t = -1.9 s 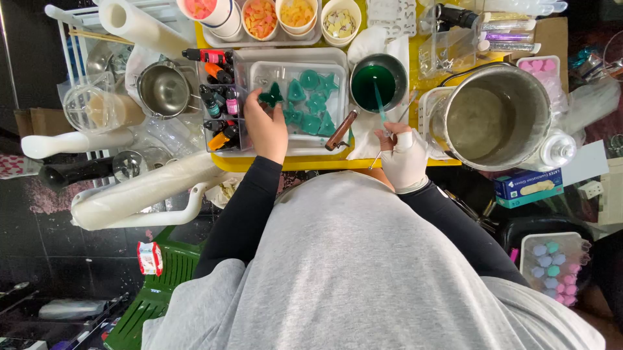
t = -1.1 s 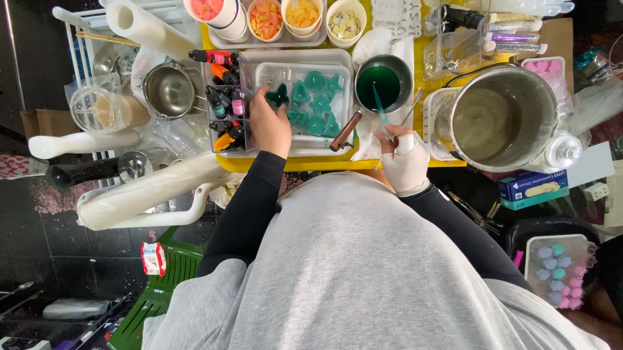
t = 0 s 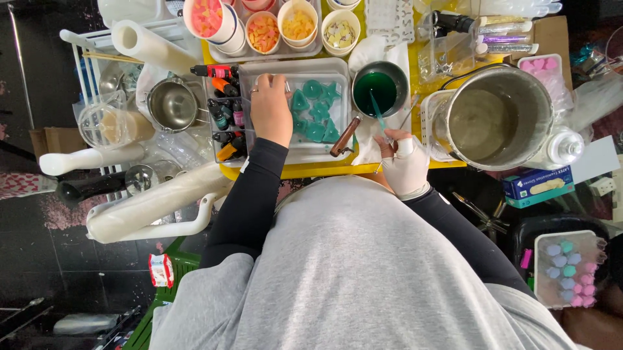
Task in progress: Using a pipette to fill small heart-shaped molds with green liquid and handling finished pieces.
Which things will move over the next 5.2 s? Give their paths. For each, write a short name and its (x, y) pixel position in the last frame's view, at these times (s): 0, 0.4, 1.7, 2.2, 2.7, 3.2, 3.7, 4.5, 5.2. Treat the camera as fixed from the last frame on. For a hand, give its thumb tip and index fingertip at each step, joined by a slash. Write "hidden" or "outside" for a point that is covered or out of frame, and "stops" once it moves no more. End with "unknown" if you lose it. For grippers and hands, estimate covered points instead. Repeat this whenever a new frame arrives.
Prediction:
plastic pipette: (380, 120) (383, 119) (389, 116) (390, 118) (388, 122) (385, 116) (387, 119) (394, 119) (395, 118)
small clear heart mold: (286, 86) (307, 108) (338, 146) (339, 140) (356, 107) hidden hidden (345, 64) hidden
left hand: (286, 94)/(283, 81) (309, 118)/(307, 104) (317, 124)/(341, 130) (336, 130)/(342, 136) (375, 98)/(380, 95) (365, 95)/(348, 78) (359, 92)/(338, 55) (363, 84)/(349, 46) (360, 91)/(329, 49)
right hand: (377, 140)/(390, 133) (380, 136)/(393, 129) (386, 135)/(400, 130) (388, 136)/(401, 131) (384, 142)/(398, 135) (385, 144)/(396, 137) (387, 146)/(400, 140) (393, 139)/(407, 134) (393, 138)/(406, 131)

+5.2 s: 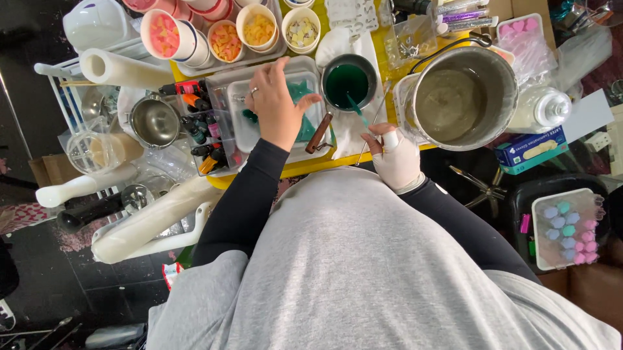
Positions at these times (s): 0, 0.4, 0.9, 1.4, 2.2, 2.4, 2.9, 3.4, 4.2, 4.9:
left hand: (324, 96)/(284, 59) (326, 90)/(285, 46) (322, 90)/(276, 38) (316, 93)/(265, 34) (260, 106)/(342, 108) (270, 119)/(337, 106) (327, 83)/(277, 56) (322, 88)/(275, 53) (302, 83)/(309, 73) (321, 113)/(318, 82)

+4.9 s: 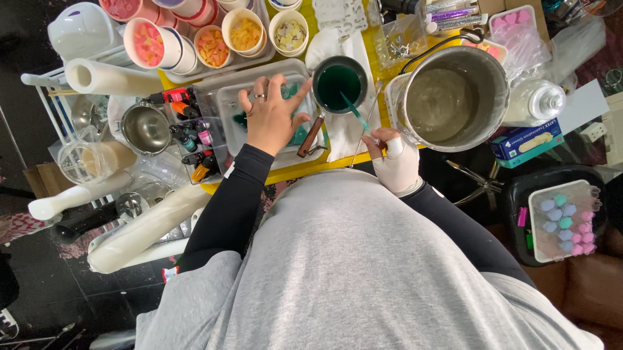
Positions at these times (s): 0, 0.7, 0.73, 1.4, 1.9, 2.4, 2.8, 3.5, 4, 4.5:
plastic pipette: (360, 118) (366, 119) (366, 119) (367, 119) (369, 118) (389, 117) (423, 112) (395, 128) (386, 130) (383, 132)
small clear heart mold: hidden (314, 133) (314, 132) (326, 137) (327, 131) (335, 105) (342, 103) (331, 120) stops
left hand: (314, 113)/(310, 82) (315, 149)/(320, 113) (317, 148)/(322, 114) (340, 149)/(332, 121) (340, 143)/(329, 116) (338, 120)/(330, 94) (351, 119)/(340, 92) (343, 133)/(330, 108) stops
right hand: (363, 141)/(378, 134) (371, 138)/(385, 135) (371, 138)/(385, 136) (369, 138)/(384, 135) (370, 136)/(385, 135) (395, 136)/(411, 137) (457, 120)/(474, 115) (426, 134)/(439, 131) (414, 140)/(426, 137) (408, 143)/(417, 143)

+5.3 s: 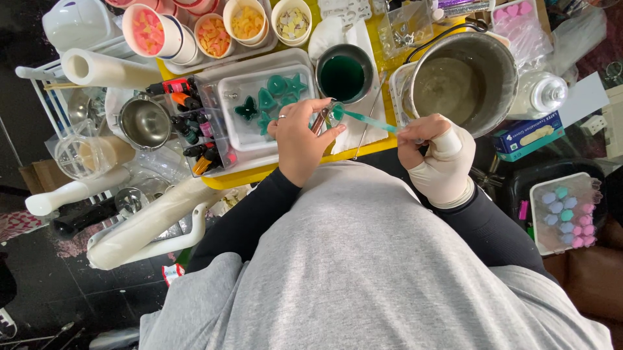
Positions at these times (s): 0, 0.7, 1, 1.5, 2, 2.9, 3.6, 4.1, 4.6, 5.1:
plastic pipette: (380, 124) (379, 127) (378, 129) (378, 130) (393, 115) (356, 98) (356, 101) (363, 103) (375, 104) (424, 108)
small clear heart mold: (334, 115) (332, 112) (332, 112) (332, 113) (325, 110) (308, 120) (317, 117) (321, 114) (330, 105) (348, 108)
left hand: (344, 129)/(328, 103) (341, 125)/(328, 102) (341, 125)/(327, 102) (341, 127)/(327, 104) (334, 124)/(317, 102) (319, 132)/(301, 113) (326, 130)/(309, 109) (329, 127)/(311, 107) (337, 119)/(322, 94) (355, 124)/(340, 97)
right hand: (404, 136)/(410, 137) (402, 140)/(409, 142) (400, 142)/(407, 144) (394, 141)/(403, 146) (419, 134)/(428, 142) (365, 114)/(366, 112) (359, 115)/(364, 107) (362, 112)/(369, 102) (382, 120)/(390, 112) (461, 120)/(465, 113)

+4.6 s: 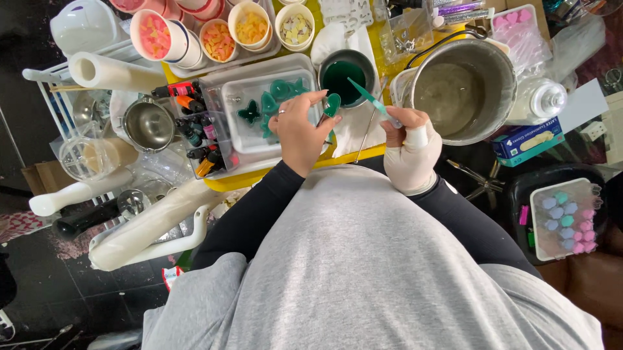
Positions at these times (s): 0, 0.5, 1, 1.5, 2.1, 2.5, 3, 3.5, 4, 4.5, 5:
plastic pipette: (377, 104) (425, 108) (400, 122) (394, 124) (395, 124) (398, 124) (395, 127) (405, 126) (416, 119) (369, 106) (358, 103)
small clear heart mold: (332, 105) (351, 108) (346, 120) (346, 122) (345, 120) (344, 120) (344, 121) (341, 120) (335, 120) (330, 121) (325, 120)
left hand: (339, 119)/(325, 95) (357, 124)/(343, 98) (355, 134)/(341, 109) (356, 137)/(341, 111) (355, 136)/(341, 111) (355, 136)/(340, 110) (354, 137)/(339, 112) (351, 136)/(339, 109) (345, 135)/(343, 110) (343, 137)/(319, 92) (337, 135)/(319, 109)
right hand: (383, 120)/(391, 112) (461, 120)/(466, 113) (423, 127)/(430, 122) (414, 125)/(423, 123) (417, 121)/(425, 123) (431, 122)/(429, 126) (424, 125)/(426, 128) (435, 123)/(442, 130) (446, 119)/(452, 124) (379, 115)/(378, 114) (369, 116)/(365, 113)

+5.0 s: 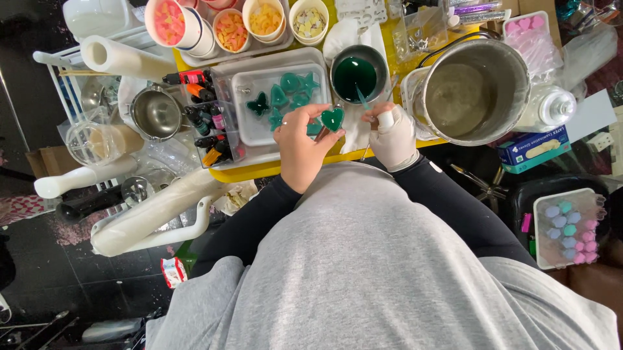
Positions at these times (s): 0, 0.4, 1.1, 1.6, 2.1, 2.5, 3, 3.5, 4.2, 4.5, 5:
plastic pipette: (365, 103) (364, 103) (369, 107) (410, 112) (410, 123) (399, 124) (395, 124) (395, 123) (392, 123) (420, 113) (361, 95)
small clear heart mold: (332, 119) (331, 117) (332, 114) (343, 104) (350, 109) (344, 113) (341, 112) (341, 113) (339, 112) (331, 110) (313, 115)
left hand: (343, 134)/(326, 108) (342, 130)/(324, 107) (342, 128)/(325, 105) (351, 119)/(338, 96) (358, 124)/(345, 100) (354, 128)/(339, 104) (351, 127)/(337, 104) (351, 128)/(338, 106) (348, 127)/(334, 103) (341, 124)/(326, 104) (324, 129)/(304, 108)
right hand: (375, 117)/(371, 114) (376, 125)/(371, 117) (378, 125)/(375, 113) (429, 124)/(438, 121) (430, 131)/(442, 126) (416, 131)/(428, 126) (418, 127)/(426, 127) (423, 124)/(424, 127) (420, 125)/(430, 127) (450, 131)/(460, 125) (369, 108)/(369, 102)

